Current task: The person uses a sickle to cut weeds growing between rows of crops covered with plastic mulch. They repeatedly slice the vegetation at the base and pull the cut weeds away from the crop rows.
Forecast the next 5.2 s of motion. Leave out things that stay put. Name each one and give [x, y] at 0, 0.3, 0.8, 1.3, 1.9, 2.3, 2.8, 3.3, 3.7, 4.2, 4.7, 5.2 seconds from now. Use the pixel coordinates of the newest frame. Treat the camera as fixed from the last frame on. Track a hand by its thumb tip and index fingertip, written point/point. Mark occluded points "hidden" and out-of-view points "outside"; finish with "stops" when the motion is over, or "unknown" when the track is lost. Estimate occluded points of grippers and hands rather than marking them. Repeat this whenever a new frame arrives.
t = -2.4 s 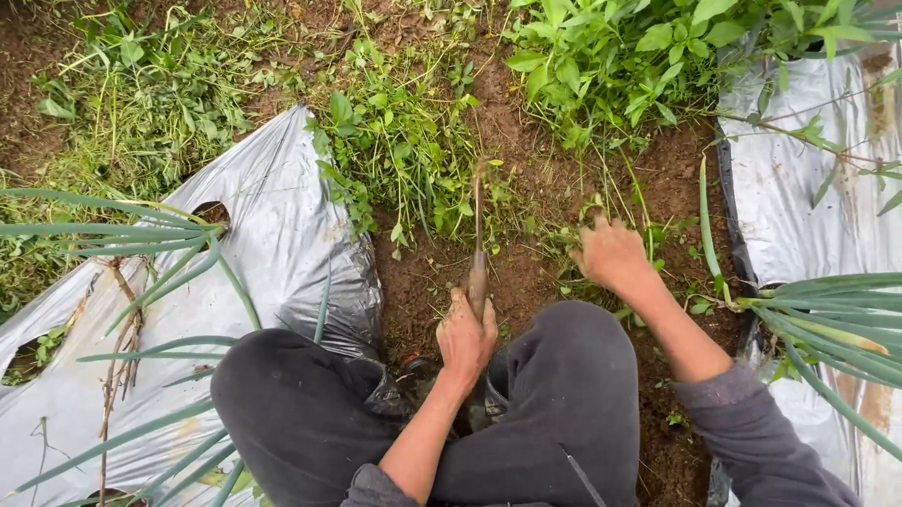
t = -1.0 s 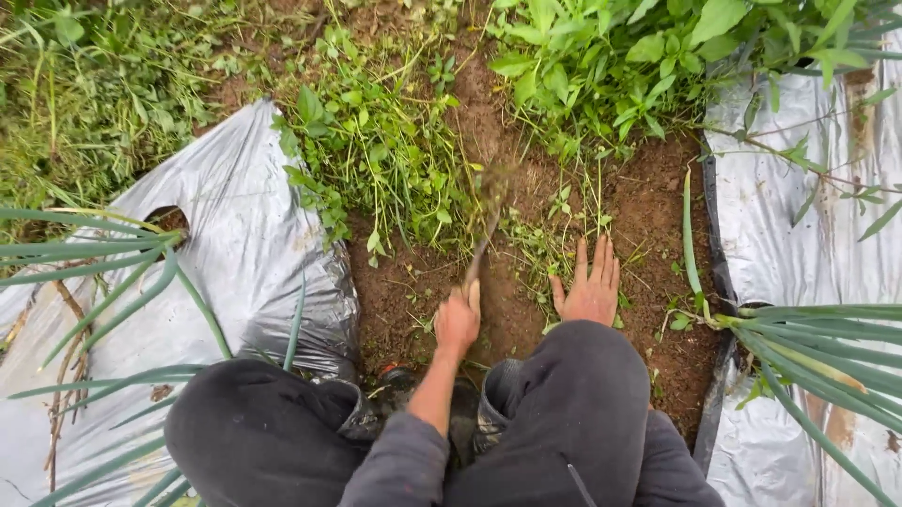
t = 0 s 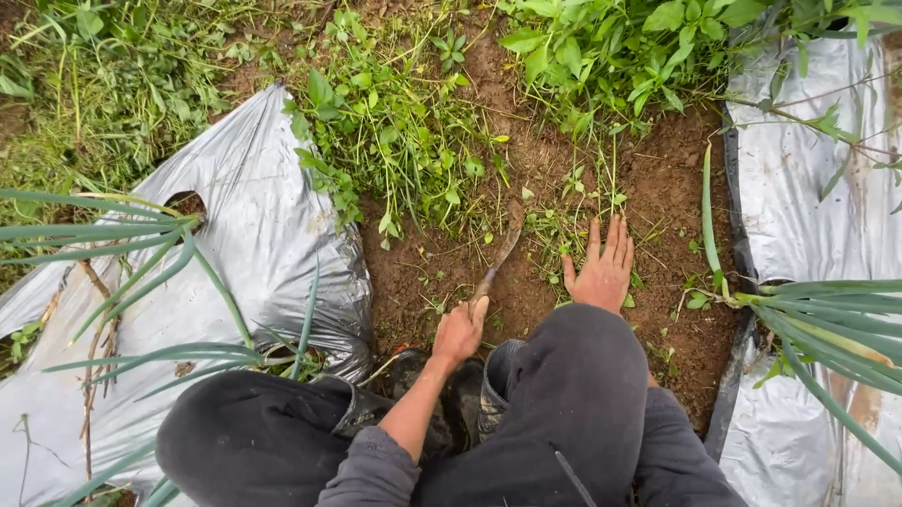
sickle with wooden handle: [490, 275] [478, 318] [443, 217] [480, 268] [497, 254] [333, 172] [220, 203] [348, 207] [407, 209] [404, 174] [396, 204] [381, 194]
bunch of thin-stemmed green weeds: hidden hidden hidden hidden hidden hidden [392, 88] [423, 98] [413, 106] [416, 105] [422, 117] [436, 105]
left hand: [497, 307]/[484, 325] [473, 340]/[467, 368] [438, 249]/[425, 237] [477, 327]/[464, 313] [496, 320]/[488, 308] [359, 239]/[364, 236] [274, 216]/[280, 217] [365, 248]/[367, 246] [407, 231]/[406, 250] [400, 185]/[398, 197] [402, 227]/[405, 246] [402, 224]/[380, 224]
right hand: [568, 260]/[598, 223] [563, 258]/[595, 222] [565, 260]/[596, 223] [539, 245]/[544, 219] [539, 224]/[539, 215] [518, 224]/[526, 208] [368, 156]/[359, 109] [452, 95]/[455, 85] [441, 93]/[456, 105] [450, 112]/[449, 97] [460, 121]/[467, 123] [467, 110]/[473, 116]

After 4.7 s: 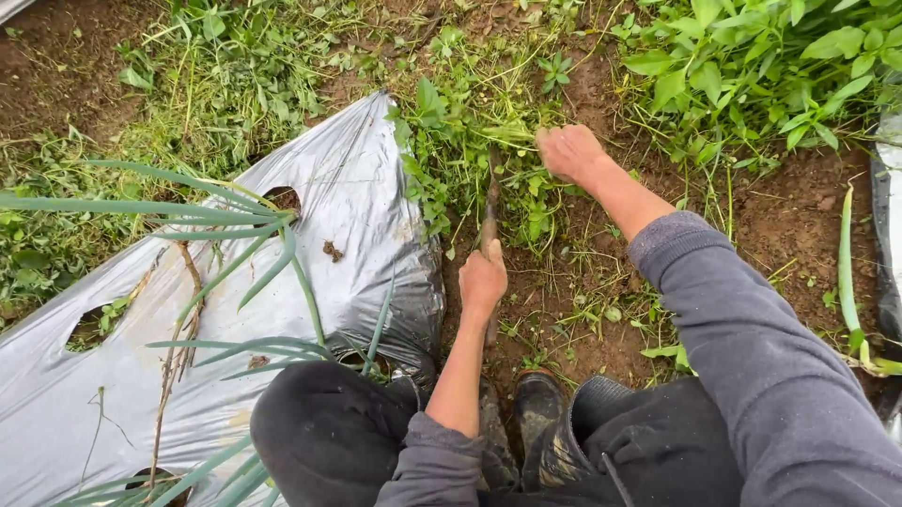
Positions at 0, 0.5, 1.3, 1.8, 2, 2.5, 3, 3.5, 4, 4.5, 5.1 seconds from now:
sickle with wooden handle: [489, 221] [479, 209] [482, 247] [495, 198] [513, 216] [503, 255] [497, 296] [504, 320] [560, 302] [578, 229] [548, 237]
bunch of thin-stemmed green weeds: [516, 137] [534, 125] [568, 117] [552, 148] [554, 148] [545, 181] [561, 165] [594, 119] [673, 210] [681, 211] [681, 211]
left hand: [496, 245]/[490, 265] [499, 242]/[472, 240] [503, 284]/[473, 283] [507, 247]/[484, 244] [508, 266]/[491, 249] [495, 310]/[480, 290] [503, 349]/[471, 332] [519, 365]/[509, 364] [556, 327]/[532, 322] [576, 250]/[557, 262] [554, 257]/[551, 279]
right hand: [553, 143]/[558, 145] [564, 132]/[568, 139] [583, 139]/[587, 157] [570, 175]/[581, 183] [565, 160]/[582, 175] [564, 188]/[571, 194] [588, 175]/[594, 185] [606, 144]/[609, 154] [698, 239]/[707, 232] [660, 261]/[695, 239] [658, 260]/[691, 239]

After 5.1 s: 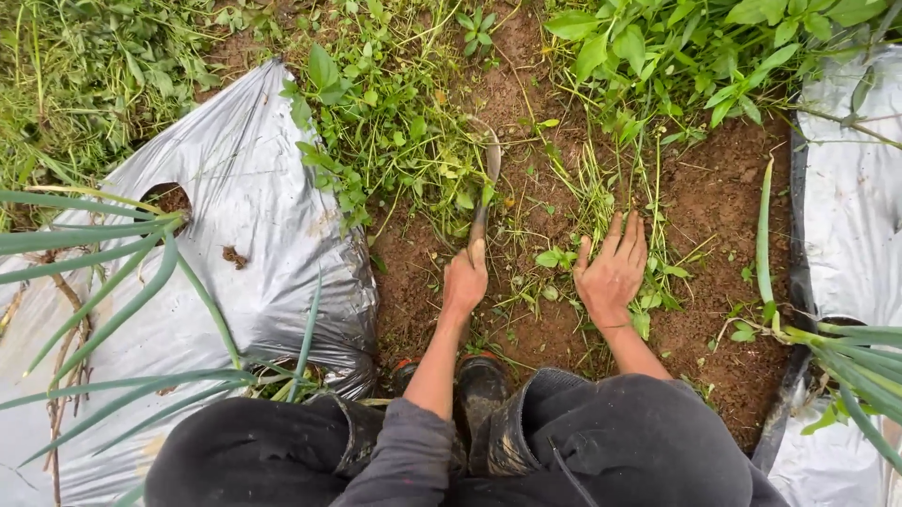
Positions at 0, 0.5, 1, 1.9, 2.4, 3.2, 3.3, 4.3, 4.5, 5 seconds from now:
sickle with wooden handle: [479, 218] [479, 205] [480, 236] [503, 219] [475, 186] [477, 216] [477, 243] [483, 275] [506, 265] [485, 218]
left hand: [484, 240]/[485, 261] [481, 227]/[484, 252] [482, 255]/[488, 283] [507, 236]/[505, 259] [479, 217]/[482, 243] [480, 245]/[487, 272] [477, 261]/[483, 286] [480, 298]/[490, 327] [497, 288]/[507, 324] [477, 242]/[483, 274]

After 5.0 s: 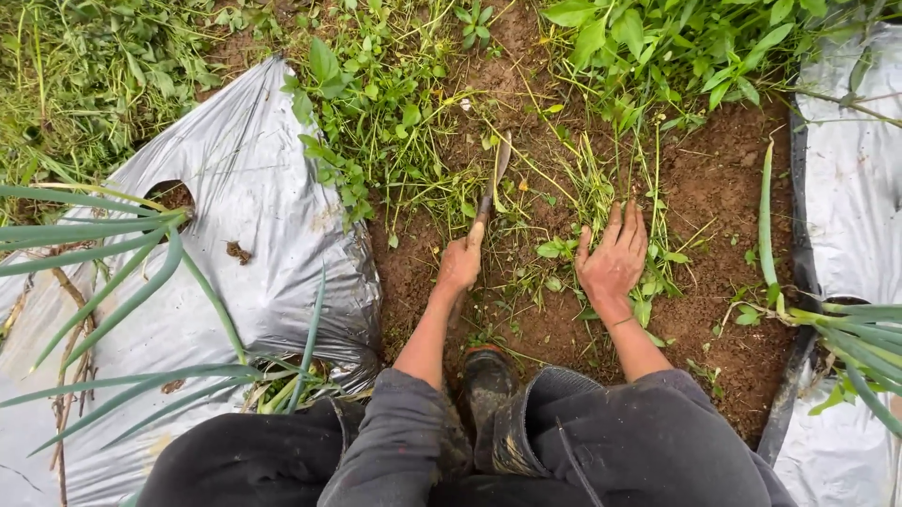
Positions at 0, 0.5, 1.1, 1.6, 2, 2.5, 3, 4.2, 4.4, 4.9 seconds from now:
sickle with wooden handle: [485, 207] [503, 217] [471, 243] [491, 224] [479, 258] [481, 281] [420, 323] [422, 299] [424, 288] [438, 240]
clump of cut weeds with soil: hidden hidden hidden hidden hidden hidden [491, 236] [491, 236] [488, 244] [554, 225]
left hand: [478, 231]/[484, 263] [502, 241]/[506, 270] [471, 258]/[475, 282] [488, 245]/[493, 278] [476, 274]/[477, 308] [468, 301]/[481, 342] [408, 350]/[436, 398] [441, 331]/[434, 366] [441, 326]/[430, 342] [440, 278]/[424, 266]
right hand: [586, 225]/[615, 203] [584, 227]/[613, 205] [584, 229]/[613, 206] [585, 227]/[613, 204] [582, 228]/[610, 206] [585, 224]/[614, 203] [512, 171]/[527, 133] [439, 218]/[450, 173] [477, 211]/[461, 196] [574, 224]/[583, 209]

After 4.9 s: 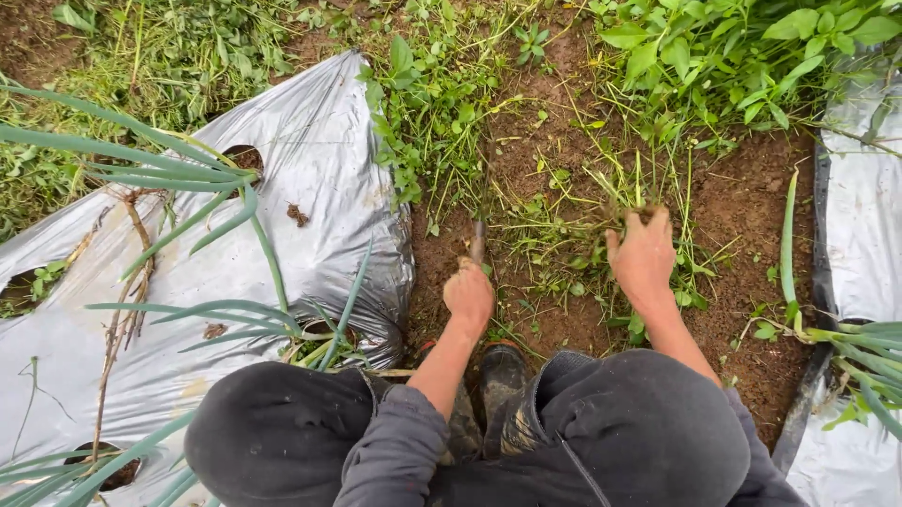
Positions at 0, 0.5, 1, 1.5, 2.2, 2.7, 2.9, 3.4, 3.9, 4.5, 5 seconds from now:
sickle with wooden handle: [478, 237] [457, 242] [520, 313] [506, 281] [539, 274] [490, 280] [503, 290] [503, 171] [511, 207] [510, 217] [528, 128]
clump of cut weeds with soil: [592, 232] [575, 234] [555, 186] [571, 209] [628, 213] [634, 224] stops
left hand: [475, 273]/[461, 261] [474, 285]/[442, 279] [514, 329]/[486, 332] [504, 302]/[486, 324] [535, 297]/[508, 290] [493, 292]/[487, 323] [507, 302]/[503, 334] [501, 191]/[492, 214] [512, 221]/[502, 249] [512, 230]/[515, 261] [528, 140]/[529, 177]
right hand: [611, 233]/[621, 221] [504, 224]/[540, 198] [569, 190]/[578, 195] [579, 211]/[581, 219] [658, 239]/[664, 238] [666, 243]/[668, 238] [664, 244]/[667, 239] [658, 247]/[664, 239] stops

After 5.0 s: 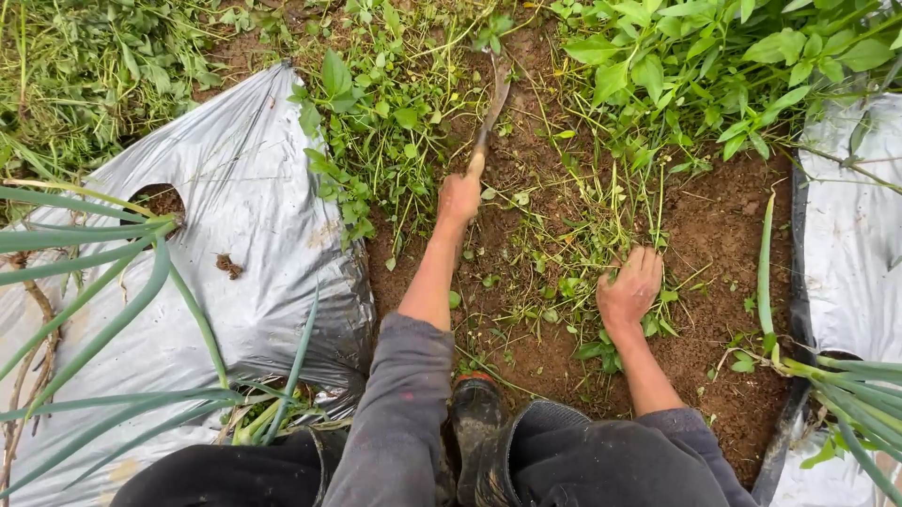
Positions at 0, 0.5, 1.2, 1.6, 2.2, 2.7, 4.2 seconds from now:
sickle with wooden handle: [481, 142] [506, 145] [496, 182] [463, 232] [451, 180] [450, 187] [515, 269]
left hand: [482, 157]/[485, 195] [504, 163]/[501, 203] [493, 201]/[498, 235] [465, 252]/[474, 281] [446, 203]/[456, 228] [456, 206]/[459, 237] [495, 282]/[505, 330]
right hand: [619, 264]/[625, 256] [617, 262]/[621, 255] [610, 265]/[621, 254] [615, 265]/[620, 256] [619, 256]/[621, 255] [614, 262]/[620, 257] [608, 257]/[630, 236]

